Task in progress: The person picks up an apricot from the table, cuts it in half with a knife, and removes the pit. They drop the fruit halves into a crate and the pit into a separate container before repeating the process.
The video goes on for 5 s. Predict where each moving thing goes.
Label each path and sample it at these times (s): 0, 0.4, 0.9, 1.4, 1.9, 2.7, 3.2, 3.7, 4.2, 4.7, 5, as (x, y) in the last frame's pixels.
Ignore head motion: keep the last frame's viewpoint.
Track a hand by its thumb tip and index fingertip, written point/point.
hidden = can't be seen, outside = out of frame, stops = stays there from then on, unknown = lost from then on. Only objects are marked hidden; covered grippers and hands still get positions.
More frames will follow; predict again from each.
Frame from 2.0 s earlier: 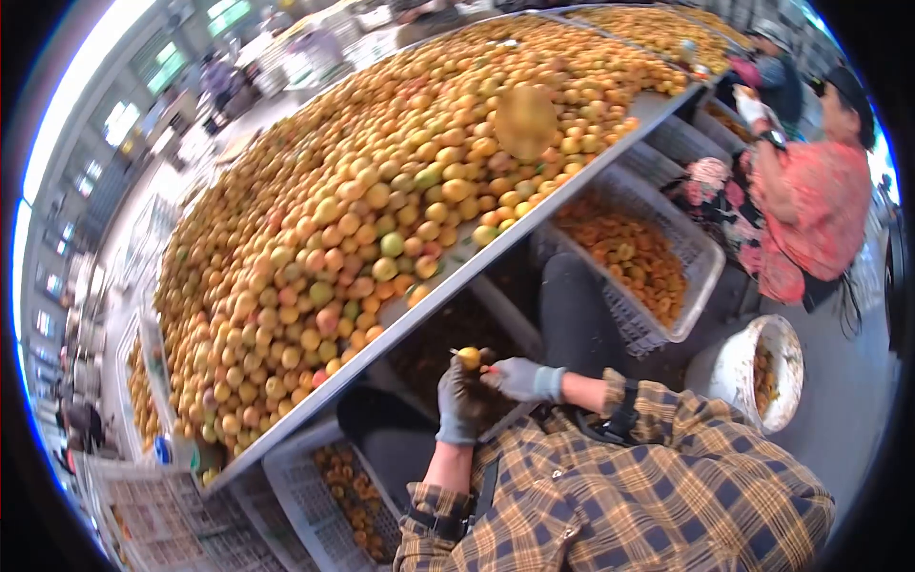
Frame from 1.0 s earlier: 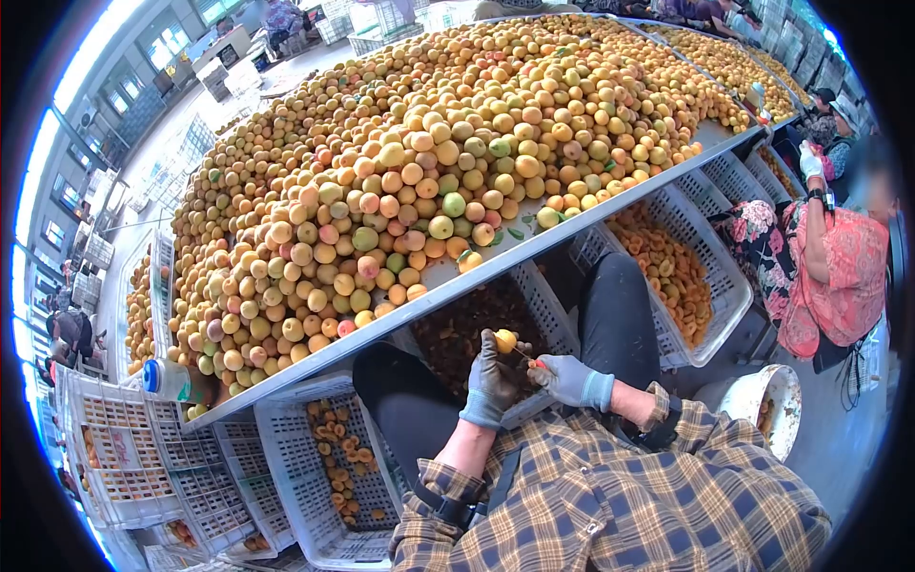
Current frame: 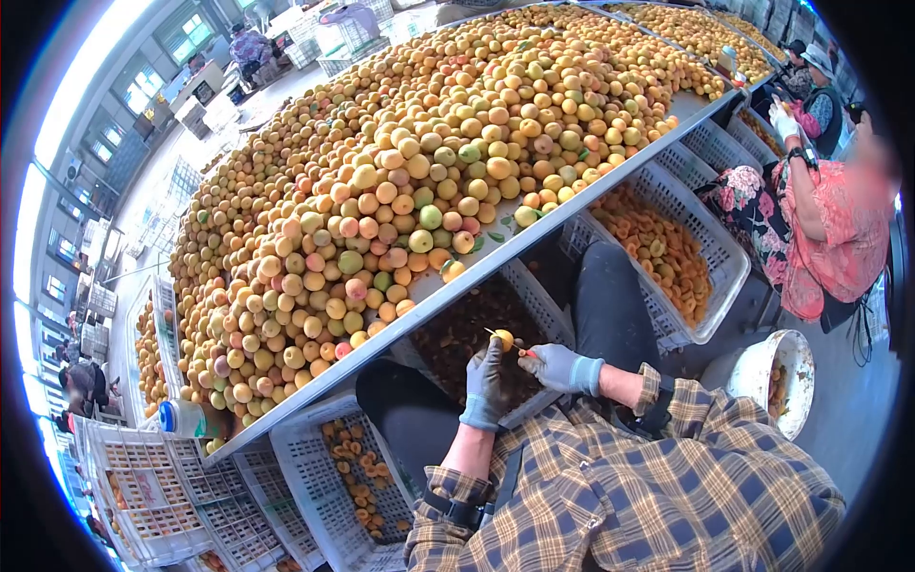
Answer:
curved knife with red handle: (522, 352) (528, 356) (527, 348) (525, 350) (515, 358) (507, 349) (491, 334) (514, 326) (508, 341) (500, 336) (522, 303)
yellow apricot: (502, 340) (503, 339) (512, 340) (501, 342) (498, 345) (506, 362) (489, 347) (499, 344) (509, 356) (499, 352) (489, 343)
left hand: (495, 339)/(511, 337) (499, 340)/(518, 339) (501, 340)/(518, 340) (490, 340)/(506, 339) (489, 339)/(498, 341) (488, 358)/(507, 364) (494, 346)/(499, 338) (486, 342)/(502, 336) (499, 348)/(523, 343) (490, 347)/(506, 345) (471, 342)/(492, 334)
right hand: (518, 361)/(529, 368) (524, 365)/(536, 369) (521, 359)/(531, 378) (524, 364)/(529, 372) (511, 357)/(526, 376) (501, 371)/(499, 356) (489, 349)/(490, 334) (500, 353)/(500, 327) (508, 367)/(509, 337) (493, 349)/(499, 339) (512, 314)/(505, 320)

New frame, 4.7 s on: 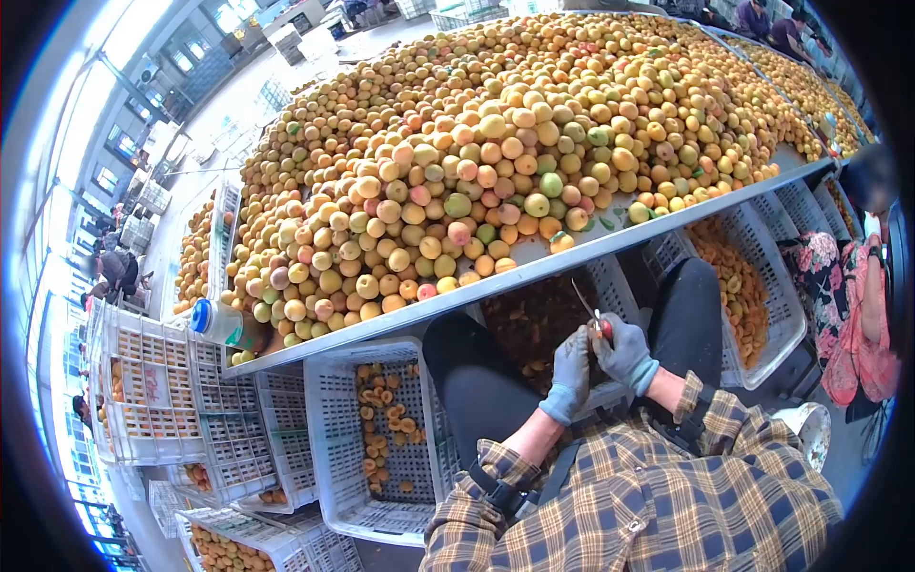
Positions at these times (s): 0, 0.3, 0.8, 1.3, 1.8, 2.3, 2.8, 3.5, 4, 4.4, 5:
curved knife with red handle: (598, 320) (626, 294) (651, 283) (654, 301) (624, 316) (656, 275) (645, 297) (658, 278) (665, 270) (634, 283) (632, 267)
yellow apricot: (590, 336) (584, 324) (595, 339) (619, 354) (616, 354) (612, 354) (609, 361) (617, 354) (621, 354) (620, 355) (603, 350)
left hand: (582, 329)/(596, 331) (567, 318)/(590, 316) (577, 321)/(604, 317) (611, 334)/(628, 339) (607, 346)/(613, 342) (598, 333)/(616, 336) (600, 333)/(616, 330) (604, 332)/(625, 343) (606, 325)/(629, 341) (607, 316)/(625, 325) (582, 316)/(607, 330)
right hand: (589, 331)/(595, 323) (616, 302)/(605, 306) (635, 293)/(622, 289) (623, 297)/(619, 301) (595, 314)/(601, 311) (641, 264)/(634, 283) (618, 290)/(618, 290) (646, 268)/(636, 282) (647, 265)/(644, 283) (614, 283)/(615, 301) (608, 270)/(607, 273)

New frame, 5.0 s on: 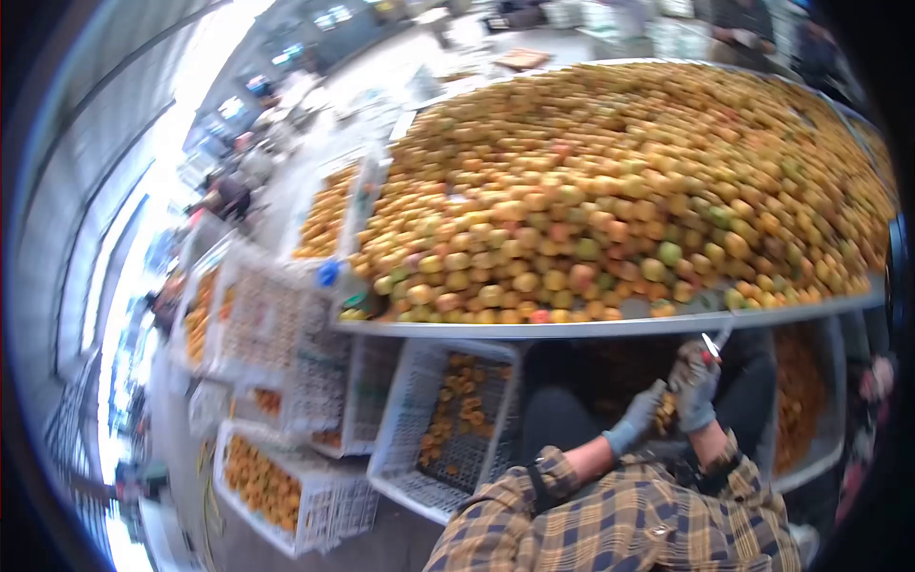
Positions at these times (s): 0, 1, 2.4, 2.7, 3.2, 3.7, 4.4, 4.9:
curved knife with red handle: (711, 350) (693, 379) (692, 410) (689, 403) (708, 376) (747, 378) (731, 385) (745, 367)
yellow apricot: (665, 410) hidden (669, 423) (668, 418) (673, 403) (690, 417) (681, 416) (685, 409)
left hand: (660, 377)/(674, 395) (668, 386)/(674, 378) (675, 440)/(676, 431) (670, 431)/(671, 418) (674, 393)/(686, 390) (696, 414)/(702, 407) (687, 423)/(687, 407) (697, 418)/(697, 397)
right hand: (692, 347)/(690, 348) (679, 387)/(686, 388) (675, 419)/(678, 422) (675, 404)/(673, 408) (695, 376)/(689, 376) (731, 369)/(721, 372) (710, 382)/(708, 388) (737, 354)/(727, 367)

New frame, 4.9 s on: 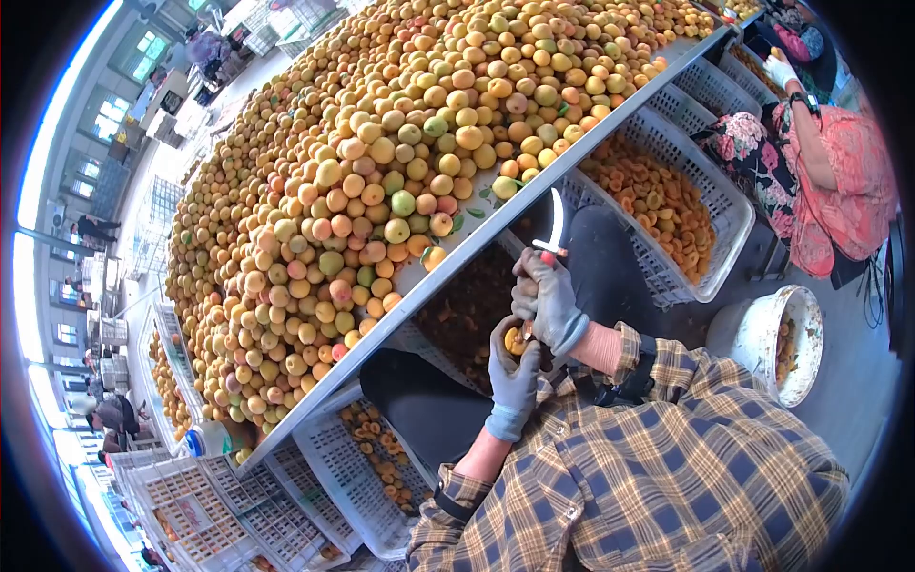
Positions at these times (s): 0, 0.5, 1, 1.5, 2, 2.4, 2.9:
curved knife with red handle: (548, 255) (540, 278) (549, 257) (529, 278) (545, 263) (546, 263) (537, 269)
yellow apricot: (516, 340) (528, 350) (526, 349) (528, 359) (528, 352) (526, 346) (527, 356)
left hand: (536, 341)/(522, 317) (529, 338)/(529, 333) (507, 336)/(520, 328) (525, 361)/(531, 331) (503, 335)/(524, 336) (497, 327)/(527, 331) (496, 332)/(523, 335)
right hand: (527, 250)/(526, 270) (513, 278)/(511, 291) (527, 252)/(524, 274) (508, 286)/(509, 303) (522, 263)/(522, 283) (521, 264)/(519, 282) (512, 275)/(509, 294)

